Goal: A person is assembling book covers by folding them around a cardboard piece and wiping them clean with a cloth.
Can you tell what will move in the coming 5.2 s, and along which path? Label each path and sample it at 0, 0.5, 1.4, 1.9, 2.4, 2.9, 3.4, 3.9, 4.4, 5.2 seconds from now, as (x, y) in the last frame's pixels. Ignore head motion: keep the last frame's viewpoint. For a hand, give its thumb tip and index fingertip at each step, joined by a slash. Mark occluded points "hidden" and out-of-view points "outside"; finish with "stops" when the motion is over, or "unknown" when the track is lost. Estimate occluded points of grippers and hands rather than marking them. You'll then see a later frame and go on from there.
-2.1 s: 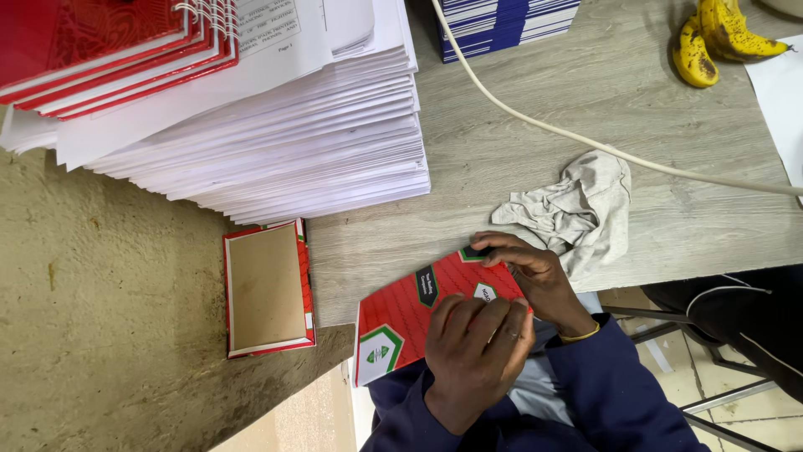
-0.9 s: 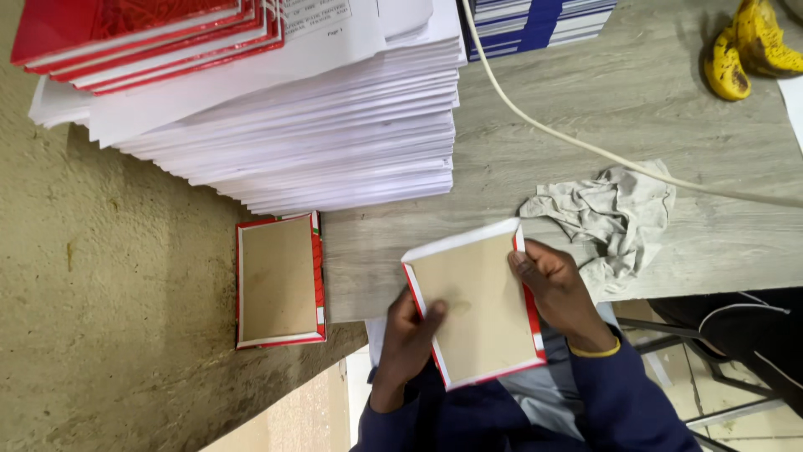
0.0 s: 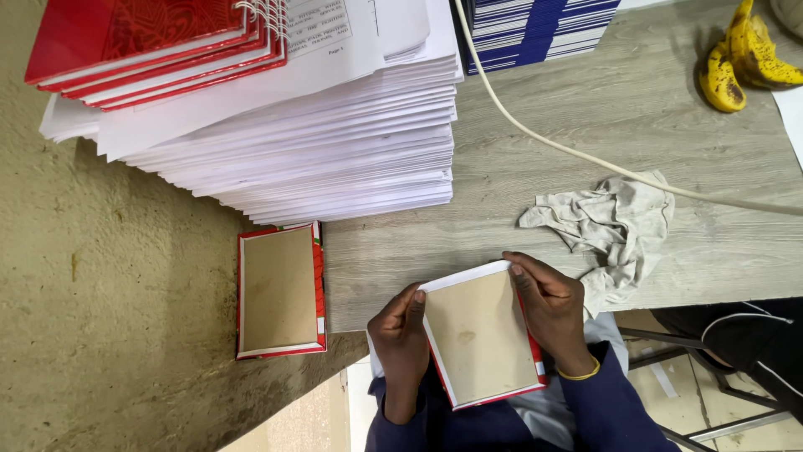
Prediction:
red printed cardboard book cover: (481, 335) (472, 328) (475, 326) (483, 317) (480, 324) (483, 322) (489, 329) (477, 311) (458, 309) (437, 329)
crumpled off-white cloth: (610, 231) (610, 231) (610, 231) (610, 231) (610, 231) (610, 231) (610, 231) (610, 231) (610, 231) (577, 287)
left hand: (420, 294)/(424, 281) (412, 289)/(414, 277) (422, 295)/(426, 282) (423, 290)/(424, 273) (422, 305)/(422, 308) (423, 293)/(438, 272) (427, 293)/(443, 285) (419, 247)/(424, 241) (406, 251)/(417, 239) (415, 296)/(446, 262)
right hand: (515, 269)/(509, 256) (516, 269)/(513, 267) (518, 266)/(525, 278) (526, 260)/(530, 271) (528, 262)/(535, 276) (530, 264)/(537, 277) (532, 255)/(531, 270) (501, 240)/(496, 236) (457, 266)/(469, 239) (596, 303)/(593, 282)

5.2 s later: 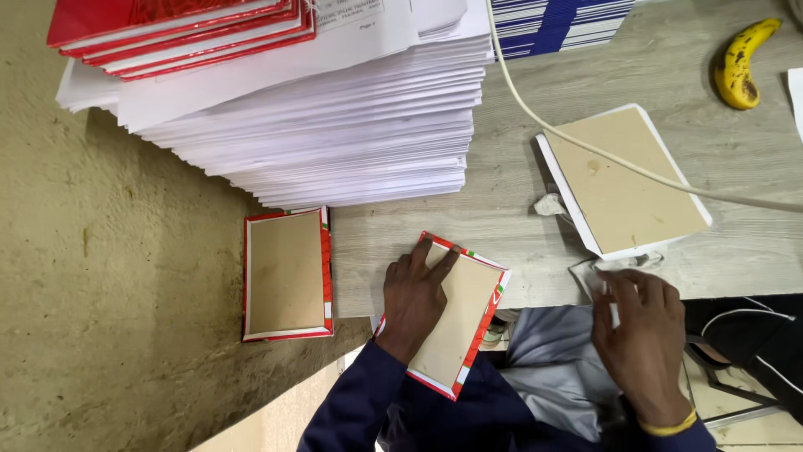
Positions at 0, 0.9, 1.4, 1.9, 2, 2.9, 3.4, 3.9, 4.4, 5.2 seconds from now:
red printed cardboard book cover: (444, 315) (447, 317) (446, 322) (443, 319) (443, 322) (446, 322) (443, 321) (442, 326) (433, 311) (290, 281)
cardboard book cover with white flaps: (624, 182) (624, 182) (624, 182) (624, 182) (624, 182) (630, 178) (645, 163) stops
crumpled off-white cloth: (600, 271) (503, 254) (488, 258) (473, 245) (505, 248) (537, 199) (548, 198) (547, 195) (542, 198) (549, 196)
left hand: (422, 282)/(455, 249) (439, 273)/(465, 259) (447, 281)/(471, 268) (443, 282)/(464, 274) (444, 280)/(465, 271) (445, 283)/(466, 272) (440, 289)/(467, 277) (461, 289)/(470, 287) (456, 350)/(459, 322) (262, 279)/(241, 264)
right hand: (604, 292)/(601, 271) (498, 264)/(502, 266) (482, 265)/(485, 269) (454, 248)/(463, 254) (483, 271)/(495, 279) (551, 262)/(538, 251) (501, 271)/(492, 278) (534, 298)/(527, 306) (554, 286)/(563, 284) (554, 279)/(568, 288)

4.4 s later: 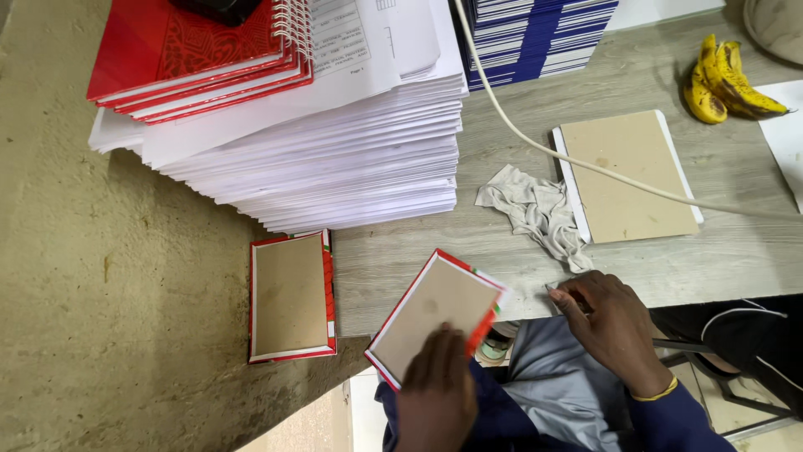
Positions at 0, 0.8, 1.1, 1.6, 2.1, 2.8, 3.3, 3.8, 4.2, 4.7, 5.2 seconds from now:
red printed cardboard book cover: (437, 324) (299, 300) (301, 295) (303, 296) (305, 294) (295, 294) stops
cardboard book cover with white flaps: (626, 176) (626, 176) (626, 176) (626, 176) (626, 176) (626, 176) (626, 176) (626, 176) (626, 176) (631, 178) (609, 188)
crumpled off-white cloth: (537, 213) (568, 216) (562, 220) (564, 222) (555, 219) (560, 219) (562, 215) (560, 215) (552, 201) stops
left hand: (460, 361)/(462, 334) (273, 298)/(252, 285) (276, 295)/(252, 281) (304, 291)/(266, 284) (307, 289)/(265, 278) (294, 277)/(254, 277) (341, 294)/(296, 267) (342, 289)/(299, 268) (339, 291)/(301, 269) stops
right hand: (553, 297)/(562, 295) (552, 291)/(568, 300) (552, 290)/(569, 302) (553, 290)/(569, 302) (553, 289)/(570, 303) (552, 289)/(569, 302) (552, 288)/(570, 302) (499, 277)/(516, 250) (513, 277)/(517, 253) (678, 244)/(724, 224) (647, 229)/(658, 203)

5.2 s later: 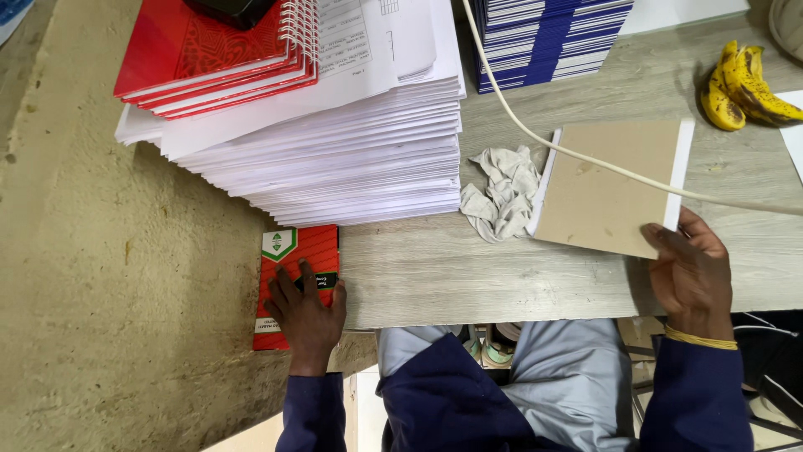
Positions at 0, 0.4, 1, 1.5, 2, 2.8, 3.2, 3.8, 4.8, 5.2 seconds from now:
cardboard book cover with white flaps: (612, 188) (667, 236) (495, 364) (482, 341) (484, 327) (484, 281) (479, 286) stops
left hand: (339, 284)/(301, 261) (395, 292)/(377, 273) (429, 332)/(410, 327) (427, 323)/(400, 326) (426, 309)/(415, 292) (432, 254)/(418, 234) (424, 263)/(407, 247) (455, 278)/(451, 258) (457, 270)/(460, 241) (455, 270)/(462, 246)
right hand: (648, 229)/(660, 204) (745, 279)/(734, 240) (573, 354)/(557, 328) (539, 300)/(534, 290) (526, 283)/(522, 268) (526, 239)/(533, 237) (495, 250)/(503, 230) (467, 265)/(468, 253) (492, 263)/(494, 250) (491, 266)/(506, 240)

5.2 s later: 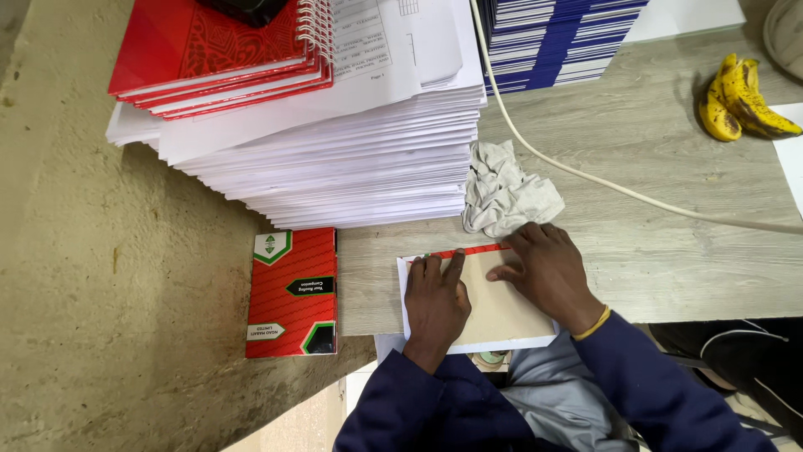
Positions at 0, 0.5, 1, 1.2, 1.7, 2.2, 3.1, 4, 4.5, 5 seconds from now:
cardboard book cover with white flaps: (477, 299) (478, 300) (478, 298) (477, 298) (477, 300) (472, 297) (482, 300) (482, 329) (513, 338) (488, 295)
crumpled off-white cloth: (508, 191) (498, 191) (509, 193) (474, 205) (501, 195) (463, 221) (578, 176) (595, 185) stops
left hand: (453, 277)/(460, 253) (455, 279)/(463, 252) (453, 277)/(461, 253) (454, 277)/(459, 254) (451, 279)/(456, 257) (455, 289)/(459, 278) (557, 386)/(535, 418) (434, 351)/(435, 361) (449, 327)/(433, 327) (437, 261)/(423, 255)
right hand: (490, 273)/(504, 246) (506, 223)/(506, 225) (531, 231)/(533, 233) (472, 248)/(474, 252) (507, 240)/(508, 243) (427, 254)/(432, 258) (576, 221)/(550, 206) (594, 240)/(565, 217) (562, 306)/(567, 308) (524, 250)/(528, 243)

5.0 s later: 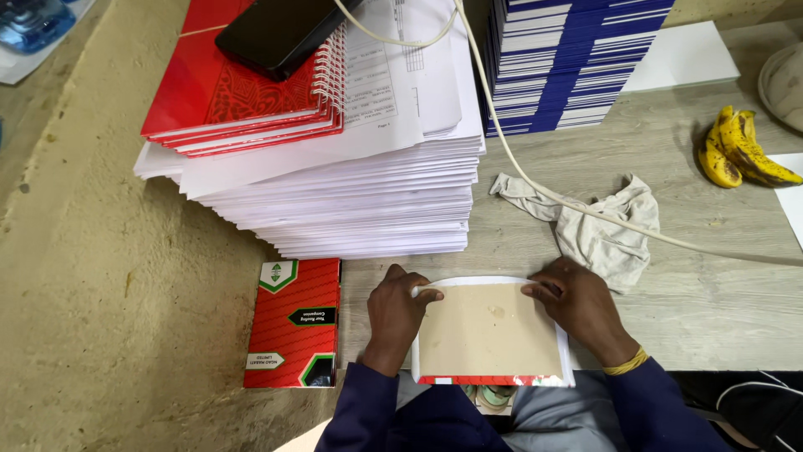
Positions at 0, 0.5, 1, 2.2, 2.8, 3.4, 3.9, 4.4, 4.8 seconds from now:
crumpled off-white cloth: (597, 231) (597, 231) (597, 231) (597, 231) (575, 230) (516, 234) (557, 234) (533, 252) (519, 245)
cardboard book cover with white flaps: hidden hidden hidden (638, 245) (676, 233) (635, 237) (645, 227) stops
left hand: (439, 294)/(427, 288) (456, 301)/(461, 284) (453, 322)/(459, 289) (481, 310)/(477, 284) stops
right hand: (527, 288)/(531, 281) (464, 310)/(474, 283) (475, 315)/(469, 301) (503, 308)/(519, 286) (564, 301)/(607, 270) (497, 296)/(499, 301) (596, 236)/(596, 235) (527, 300)/(530, 299) (496, 304)/(495, 292)

